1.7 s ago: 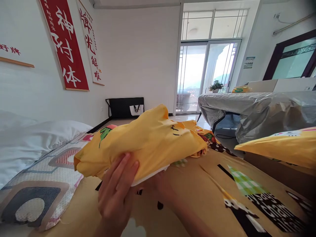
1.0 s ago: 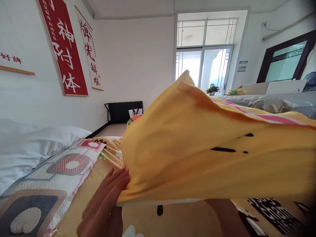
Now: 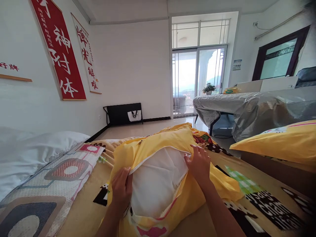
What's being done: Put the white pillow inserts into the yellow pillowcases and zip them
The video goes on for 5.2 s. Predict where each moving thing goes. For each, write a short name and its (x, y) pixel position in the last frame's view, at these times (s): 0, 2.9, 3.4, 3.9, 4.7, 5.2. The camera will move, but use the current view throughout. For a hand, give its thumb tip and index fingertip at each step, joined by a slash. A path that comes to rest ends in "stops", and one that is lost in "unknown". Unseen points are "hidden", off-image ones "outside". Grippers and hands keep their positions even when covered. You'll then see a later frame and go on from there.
yellow rabbit-print pillowcase: (165, 168) (154, 232) (142, 166) (149, 210) (168, 210) (170, 206)
white pillow insert: (156, 183) hidden outside outside outside outside
left hand: (129, 173)/(133, 174) (48, 181)/(62, 162) outside (37, 147)/(44, 145) (61, 197)/(73, 186) (78, 179)/(74, 165)

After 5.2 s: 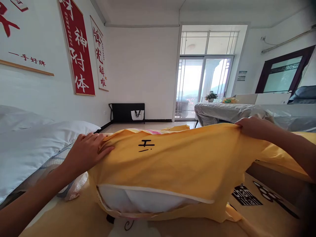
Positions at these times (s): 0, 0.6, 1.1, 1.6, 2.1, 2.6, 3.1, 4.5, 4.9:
yellow rabbit-print pillowcase: (165, 171) (170, 171) (167, 172) (168, 171) (170, 173) (169, 178) (165, 175) (163, 176) (168, 175)
white pillow insert: (146, 201) (143, 201) (143, 200) (145, 200) (147, 205) (138, 214) (132, 210) (123, 217) (127, 223)
left hand: (112, 146)/(106, 140) (116, 159)/(115, 143) (112, 154)/(121, 151) (119, 153)/(121, 157) (106, 161)/(112, 159) (89, 170)/(94, 171) (90, 162)/(90, 161) (83, 166)/(70, 160) (81, 168)/(73, 159)
right hand: (243, 129)/(237, 132) (241, 130)/(236, 133) (240, 130)/(235, 134) (241, 134)/(234, 136) (194, 132)/(185, 132) (114, 149)/(106, 142) (109, 140)/(108, 145) (82, 133)/(79, 139) (91, 130)/(85, 136)

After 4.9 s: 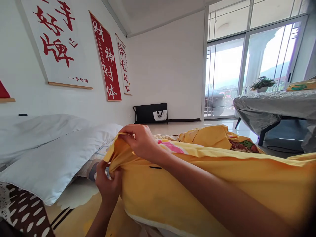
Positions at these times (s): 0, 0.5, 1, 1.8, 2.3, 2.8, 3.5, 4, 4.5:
yellow rabbit-print pillowcase: (202, 188) (200, 188) (199, 189) (196, 186) (192, 188) (189, 188) (192, 182) (204, 178) (199, 181)
white pillow insert: (158, 229) (152, 224) (160, 227) (159, 227) (144, 230) (139, 233) (157, 218) (166, 215) (158, 220)
left hand: (115, 165)/(109, 157) (117, 162)/(113, 166) (116, 185)/(117, 191) (106, 181)/(108, 184) (121, 147)/(119, 143) (112, 162)/(111, 156) (140, 133)/(140, 132) (135, 137)/(140, 131) (132, 136)/(130, 134)
right hand: (122, 133)/(117, 139) (112, 137)/(109, 142) (116, 155)/(118, 153) (126, 155)/(129, 156) (127, 139)/(121, 142) (112, 140)/(107, 144) (142, 135)/(154, 138) (141, 136)/(141, 128) (131, 119)/(136, 131)

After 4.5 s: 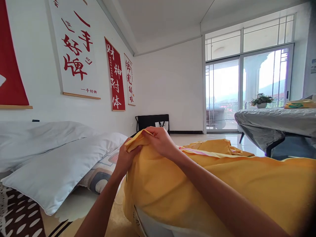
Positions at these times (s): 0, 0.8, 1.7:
white pillow insert: (165, 227) (155, 233) (157, 236)
left hand: (141, 146)/(138, 144) (131, 146)/(131, 148) (131, 163)/(128, 160)
right hand: (142, 130)/(145, 141) (138, 152)/(140, 156) (146, 140)/(152, 152)

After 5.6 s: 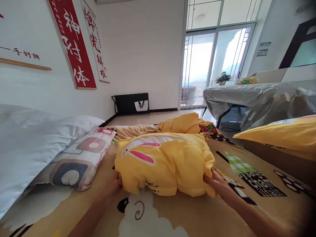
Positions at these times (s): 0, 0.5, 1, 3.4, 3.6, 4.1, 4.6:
yellow rabbit-print pillowcase: (165, 163) (167, 174) (162, 130) (165, 154) (164, 175) (168, 193) (161, 160)
white pillow insert: (156, 140) (163, 148) hidden hidden hidden (167, 156) (155, 127)

